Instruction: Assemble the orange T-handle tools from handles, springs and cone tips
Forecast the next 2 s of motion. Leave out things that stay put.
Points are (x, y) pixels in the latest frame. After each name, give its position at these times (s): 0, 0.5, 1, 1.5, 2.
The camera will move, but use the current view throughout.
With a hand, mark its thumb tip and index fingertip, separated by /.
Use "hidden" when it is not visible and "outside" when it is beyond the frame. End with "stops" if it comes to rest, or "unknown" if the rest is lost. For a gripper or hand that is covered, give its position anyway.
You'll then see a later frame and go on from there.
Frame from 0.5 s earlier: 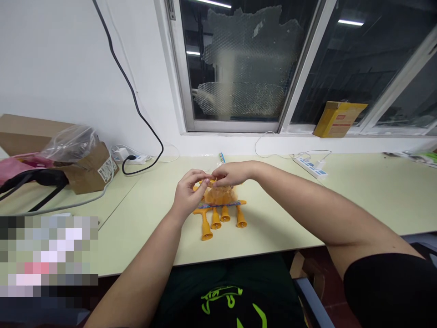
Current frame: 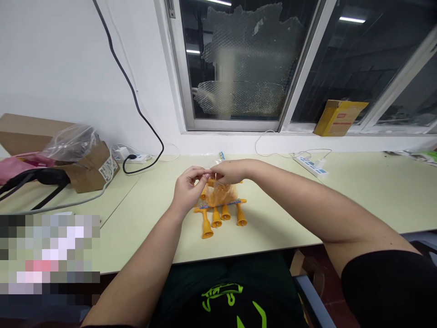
clear plastic bag of orange tools: (221, 193) (220, 190) (219, 188) (218, 196) (232, 211)
orange T-handle tool: (214, 183) (216, 186) (218, 180) (223, 184) hidden
left hand: (209, 176)/(212, 173) (204, 172)/(205, 170) (205, 165)/(198, 152) (211, 165)/(186, 152) (222, 188)/(213, 171)
right hand: (219, 184)/(216, 185) (217, 182)/(228, 184) (232, 170)/(235, 170) (241, 184)/(248, 164) (251, 178)/(241, 184)

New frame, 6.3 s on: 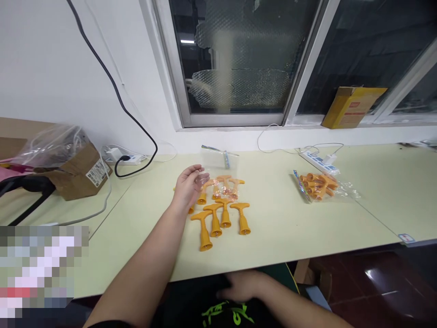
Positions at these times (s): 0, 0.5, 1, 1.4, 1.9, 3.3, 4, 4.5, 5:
clear plastic bag with colorful header: (220, 170) (215, 181) (221, 168) (219, 174) (220, 169) (221, 170) (230, 180) (234, 184) (234, 187)
left hand: (201, 172)/(199, 169) (206, 179)/(204, 176) (201, 180)/(185, 167) (200, 176)/(195, 175) (200, 175)/(194, 173) (204, 179)/(199, 175) (210, 182)/(206, 178) stops
right hand: (217, 303)/(211, 283) (234, 198)/(230, 178) (255, 161)/(249, 167) (247, 176)/(246, 174) (247, 173)/(249, 171) (245, 174)/(246, 174) (236, 187)/(226, 179) (232, 184)/(226, 178) (234, 182)/(230, 168)

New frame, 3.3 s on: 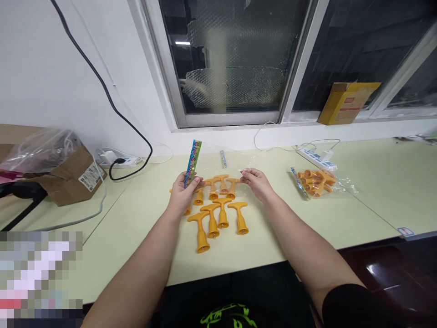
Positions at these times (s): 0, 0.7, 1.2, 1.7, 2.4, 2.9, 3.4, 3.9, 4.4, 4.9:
clear plastic bag with colorful header: (217, 169) (226, 179) (230, 183) (231, 186) (211, 176) (200, 176) (196, 175) (194, 173) (196, 171) (209, 175)
orange T-handle tool: (240, 218) (240, 218) (240, 218) (240, 218) (240, 218) (241, 218) (249, 221) (243, 173) (219, 182) (208, 182)
left hand: (200, 179)/(195, 176) (206, 182)/(202, 178) (204, 179)/(201, 180) (207, 181)/(204, 180) (195, 173)/(203, 175) (175, 173)/(181, 172) (171, 175)/(180, 173) (163, 174)/(174, 173) (169, 172)/(179, 171) (184, 173)/(194, 171)
right hand: (242, 173)/(242, 173) (232, 186)/(222, 179) (228, 184)/(222, 178) (230, 181)/(226, 167) (235, 174)/(227, 165) (242, 211)/(241, 203) (241, 215)/(245, 208) (253, 168)/(254, 166) (230, 184)/(232, 181) (221, 189)/(221, 183)

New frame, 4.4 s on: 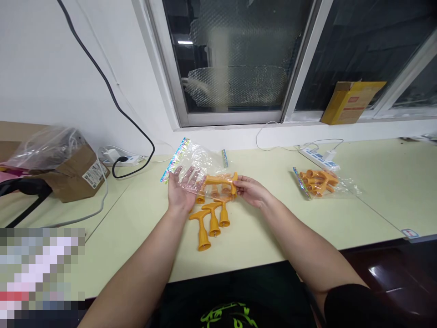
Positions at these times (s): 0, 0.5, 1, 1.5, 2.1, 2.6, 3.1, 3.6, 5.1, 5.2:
clear plastic bag with colorful header: (198, 169) (211, 173) (199, 172) (199, 174) (195, 175) (197, 173) (207, 173) (212, 175) (200, 175) (200, 175)
orange T-handle tool: (221, 180) (210, 180) (191, 178) (192, 179) (191, 180) (193, 178) (208, 181) hidden hidden hidden
orange T-handle tool: (234, 187) (234, 187) (234, 187) (242, 190) (249, 181) (222, 177) (217, 174) (216, 172) hidden hidden
orange T-handle tool: (224, 212) (224, 212) (224, 212) (224, 212) (224, 212) (224, 212) (224, 212) (224, 212) (234, 213) (231, 214)
left hand: (171, 170)/(181, 169) (186, 171)/(196, 170) (175, 174)/(185, 170) (177, 175)/(188, 171) (175, 172)/(185, 174) (180, 171)/(188, 172) (201, 173)/(210, 172) (208, 177)/(217, 174) (194, 175)/(202, 169) (194, 175)/(202, 169)
right hand: (232, 183)/(234, 180) (223, 187)/(222, 181) (245, 171)/(242, 170) (248, 190)/(243, 187) (254, 183)/(258, 179) (230, 185)/(230, 176) (226, 185)/(224, 186) (228, 180)/(226, 173) (245, 208)/(228, 201) (242, 209)/(229, 205)

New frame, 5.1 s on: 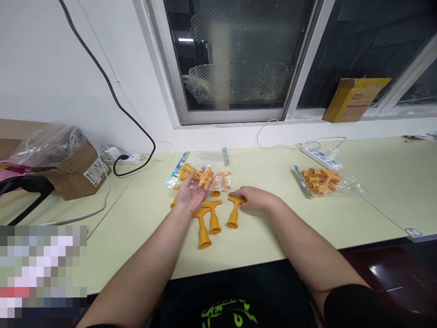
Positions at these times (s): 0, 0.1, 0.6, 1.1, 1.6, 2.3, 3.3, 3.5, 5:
clear plastic bag with colorful header: (200, 173) (200, 173) (194, 173) (196, 170) (204, 171) (212, 176) (203, 172) stops
orange T-handle tool: (234, 211) (232, 212) (248, 201) (235, 170) (224, 175) hidden hidden hidden hidden
orange T-handle tool: (226, 181) (226, 181) (226, 181) (226, 181) hidden hidden (232, 183) (237, 183) (224, 168)
left hand: (195, 173)/(203, 167) (194, 173)/(203, 167) (189, 171)/(199, 168) (194, 172)/(201, 166) (206, 175)/(214, 169) (212, 178)/(223, 175) (198, 173)/(207, 169) (199, 173)/(209, 170) (207, 175)/(216, 171)
right hand: (245, 206)/(229, 199) (243, 207)/(230, 203) (250, 191)/(249, 185) (243, 170)/(245, 168) (228, 179)/(227, 177) (231, 177)/(232, 173) (238, 190)/(239, 183) (243, 192)/(243, 183) (234, 173)/(232, 174)

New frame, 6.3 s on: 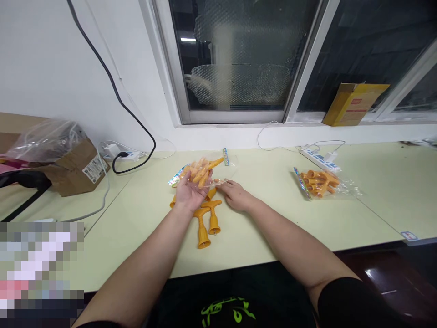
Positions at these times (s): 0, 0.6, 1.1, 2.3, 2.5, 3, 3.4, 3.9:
clear plastic bag with colorful header: (199, 173) (195, 173) (198, 173) (203, 171) (204, 172) (209, 175) (207, 174) (222, 170)
orange T-handle tool: (212, 191) (245, 175) (230, 176) (224, 169) (221, 171) (219, 172) hidden hidden
left hand: (191, 171)/(201, 165) (189, 171)/(197, 165) (195, 172)/(207, 168) (206, 174)/(210, 171) (205, 174)/(210, 169) (215, 180)/(214, 174) (210, 177)/(209, 168) (178, 170)/(205, 165)
right hand: (227, 196)/(215, 187) (244, 178)/(248, 179) (235, 180)/(234, 178) (235, 172)/(236, 176) (232, 177)/(230, 179) (227, 177)/(231, 184) (229, 181)/(228, 181) (257, 165)/(261, 167)

